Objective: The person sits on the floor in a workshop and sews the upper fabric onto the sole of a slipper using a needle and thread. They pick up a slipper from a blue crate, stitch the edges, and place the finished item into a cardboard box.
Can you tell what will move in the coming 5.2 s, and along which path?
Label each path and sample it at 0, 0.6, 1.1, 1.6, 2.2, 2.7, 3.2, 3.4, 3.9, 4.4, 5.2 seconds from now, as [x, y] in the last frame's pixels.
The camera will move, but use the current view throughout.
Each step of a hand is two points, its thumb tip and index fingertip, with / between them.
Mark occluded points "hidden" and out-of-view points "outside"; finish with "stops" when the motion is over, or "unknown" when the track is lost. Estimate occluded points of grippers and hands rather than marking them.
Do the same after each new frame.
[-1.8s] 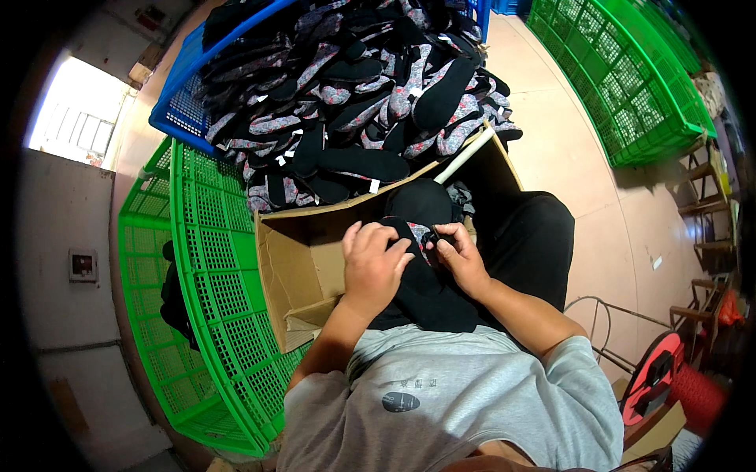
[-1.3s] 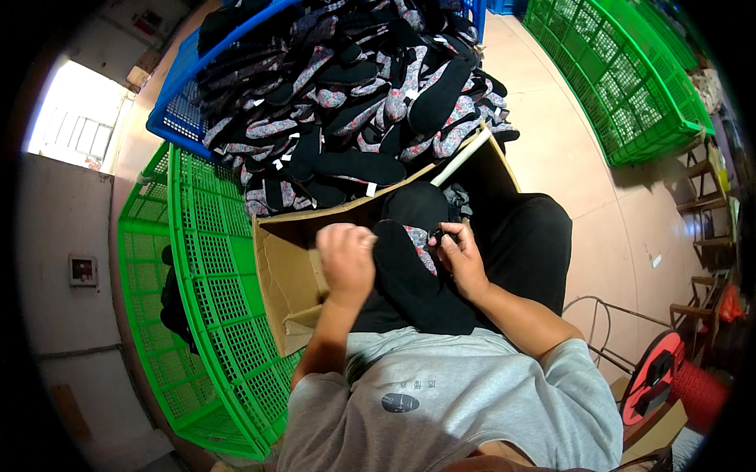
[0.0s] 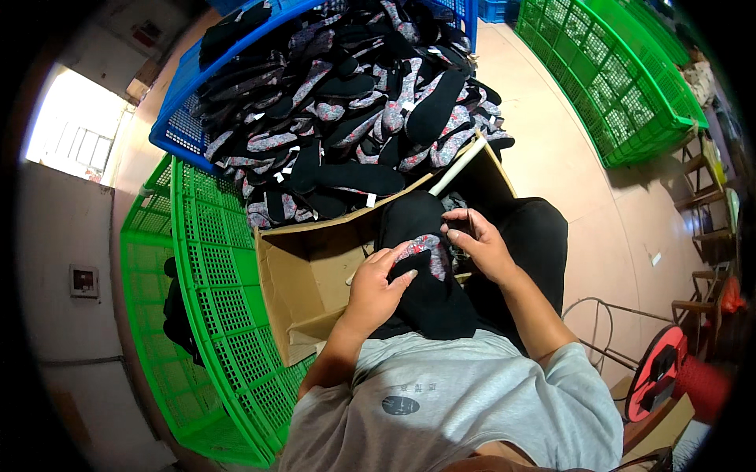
small black thread snips: [459, 225] [445, 252] [438, 257] [436, 256] [436, 255] [436, 254] [436, 252] [442, 229] [435, 239] [432, 239] [430, 257]
left hand: [412, 277]/[410, 246] [411, 278]/[413, 251] [411, 278]/[413, 251] [410, 277]/[412, 251] [412, 277]/[414, 251] [412, 277]/[414, 251] [412, 276]/[414, 251] [413, 275]/[416, 251] [415, 280]/[419, 254] [412, 281]/[411, 256] [402, 307]/[402, 283]
right hand: [452, 233]/[445, 218] [446, 260]/[444, 245] [441, 265]/[441, 253] [437, 264]/[439, 251] [435, 264]/[439, 249] [437, 263]/[438, 248] [434, 261]/[436, 247] [434, 244]/[436, 222] [427, 251]/[428, 219] [420, 253]/[417, 245] [419, 284]/[419, 269]

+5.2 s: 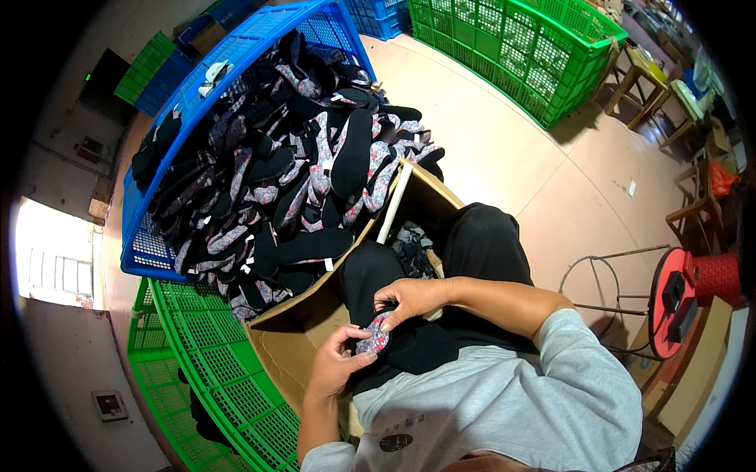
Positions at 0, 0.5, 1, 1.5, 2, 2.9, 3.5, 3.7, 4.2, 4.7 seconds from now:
black slipper with floral lining: [405, 341] [409, 342] [406, 340] [405, 344] [396, 332] [353, 331] [358, 294] [355, 310] [360, 329] [371, 352]
small black thread snips: [389, 303] [389, 302] [379, 299] [379, 308] [394, 284] hidden hidden hidden hidden hidden
left hand: [376, 358]/[369, 337] [377, 340]/[367, 334] [360, 315]/[355, 312] [365, 322]/[361, 323] [351, 332]/[348, 328] [331, 321]/[306, 309] [348, 332]/[336, 314] [377, 339]/[375, 324] [398, 356]/[395, 330] [425, 361]/[415, 343]
right hand: [385, 332]/[384, 317] [379, 325]/[386, 311] [371, 317]/[378, 305] [374, 326]/[375, 313] [382, 292]/[381, 290] [390, 338]/[362, 318] [389, 311]/[371, 278] [389, 325]/[367, 292] [392, 334]/[367, 308] [395, 346]/[371, 323]

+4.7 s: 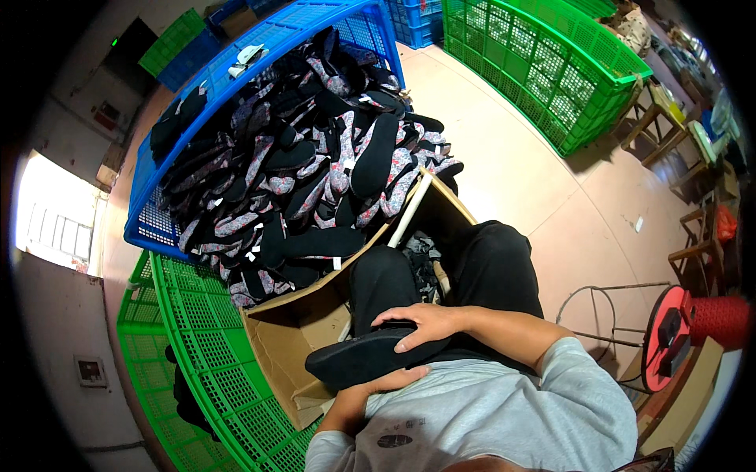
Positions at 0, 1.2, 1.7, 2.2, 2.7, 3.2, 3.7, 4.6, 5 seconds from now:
black slipper with floral lining: [373, 355] [374, 357] [374, 357] [374, 358] [373, 357] [364, 350] [373, 329] [399, 320] [418, 328]
small black thread snips: hidden hidden hidden hidden hidden [409, 286] [412, 290] [447, 258] [450, 255]
left hand: [427, 370]/[417, 351] [433, 363]/[425, 346] [436, 361]/[429, 344] [439, 355]/[433, 339] [440, 355]/[434, 339] [409, 340]/[407, 322] [373, 318]/[383, 303] [361, 318]/[361, 301] [408, 332]/[433, 331]
right hand: [399, 351]/[376, 325] [401, 349]/[378, 327] [401, 348]/[379, 326] [403, 346]/[380, 325] [399, 342]/[378, 323] [400, 297]/[385, 295] [405, 301]/[390, 295] [429, 256]/[425, 265] [437, 252]/[425, 265]

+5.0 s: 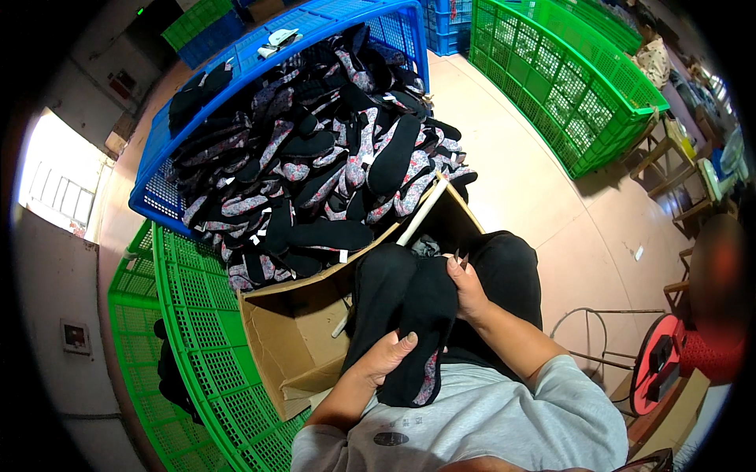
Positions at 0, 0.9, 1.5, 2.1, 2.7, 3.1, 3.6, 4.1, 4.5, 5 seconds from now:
black slipper with floral lining: [423, 328] [367, 265] [347, 278] [387, 284] [146, 285] hidden hidden hidden hidden hidden
black slipper with floral lining and white tag: [331, 235] [331, 235] [331, 235] [331, 235] [331, 235] [331, 235] [331, 235] [332, 236] [328, 229] [360, 279]
small black thread snips: [462, 260] [428, 325] [444, 285] [455, 282] [451, 256] [454, 254] [444, 260] stops
left hand: [413, 331]/[435, 333] [379, 280]/[358, 263] [275, 290]/[294, 264] [346, 310]/[350, 304] [176, 328]/[172, 321] [255, 296]/[250, 287] [325, 263]/[323, 258] [340, 235]/[341, 242] [330, 227]/[329, 230] [352, 320]/[342, 309]
right hand: [450, 255]/[436, 266] [416, 282]/[411, 286] [436, 274]/[428, 264] [463, 243]/[452, 252] [447, 249]/[439, 249] [441, 259]/[436, 251] [435, 262]/[425, 255] [428, 267]/[418, 262] stops

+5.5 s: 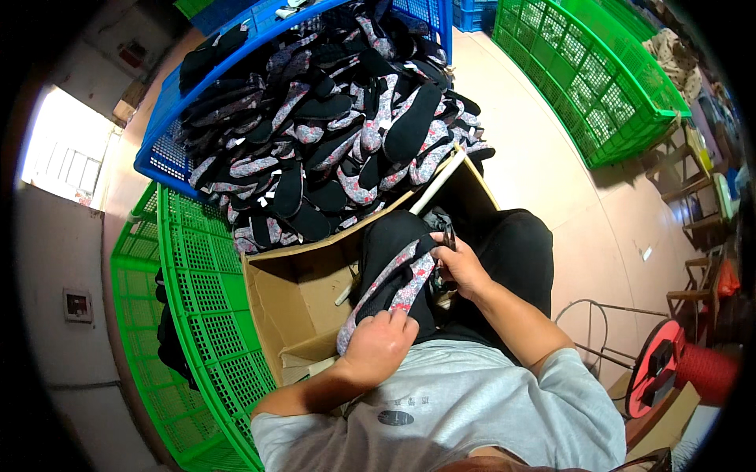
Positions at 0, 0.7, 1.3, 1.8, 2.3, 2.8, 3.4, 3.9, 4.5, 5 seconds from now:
black slipper with floral lining and white tag: [390, 293] [395, 305] [395, 306] [401, 302] [384, 296] [377, 290] [353, 282] [349, 282] [362, 300] [349, 296]
left hand: [404, 338]/[406, 331] [411, 270]/[414, 251] [414, 269]/[422, 248] [410, 264]/[411, 254] [394, 249]/[400, 236] unknown
right hand: [433, 251]/[428, 237] [442, 233]/[438, 238] [436, 241]/[434, 236] [438, 231]/[434, 227] [405, 223]/[404, 223] [411, 220]/[405, 222] [388, 214]/[384, 216] [386, 215]/[383, 215] [404, 243]/[398, 237] [388, 235]/[383, 229]

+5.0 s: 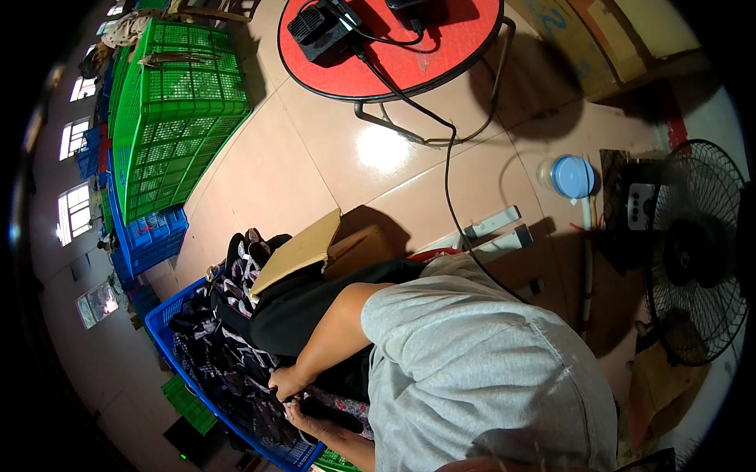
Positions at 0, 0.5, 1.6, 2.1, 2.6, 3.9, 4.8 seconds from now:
black slipper with floral lining and white tag: [332, 411] [333, 412] [336, 391] [331, 379] hidden [329, 381] [327, 382]
right hand: [283, 399]/[284, 396] [284, 399]/[286, 396] [281, 366]/[282, 361] [287, 364]/[288, 358] [286, 357]/[287, 350] [286, 366]/[287, 359] [284, 368]/[285, 361]

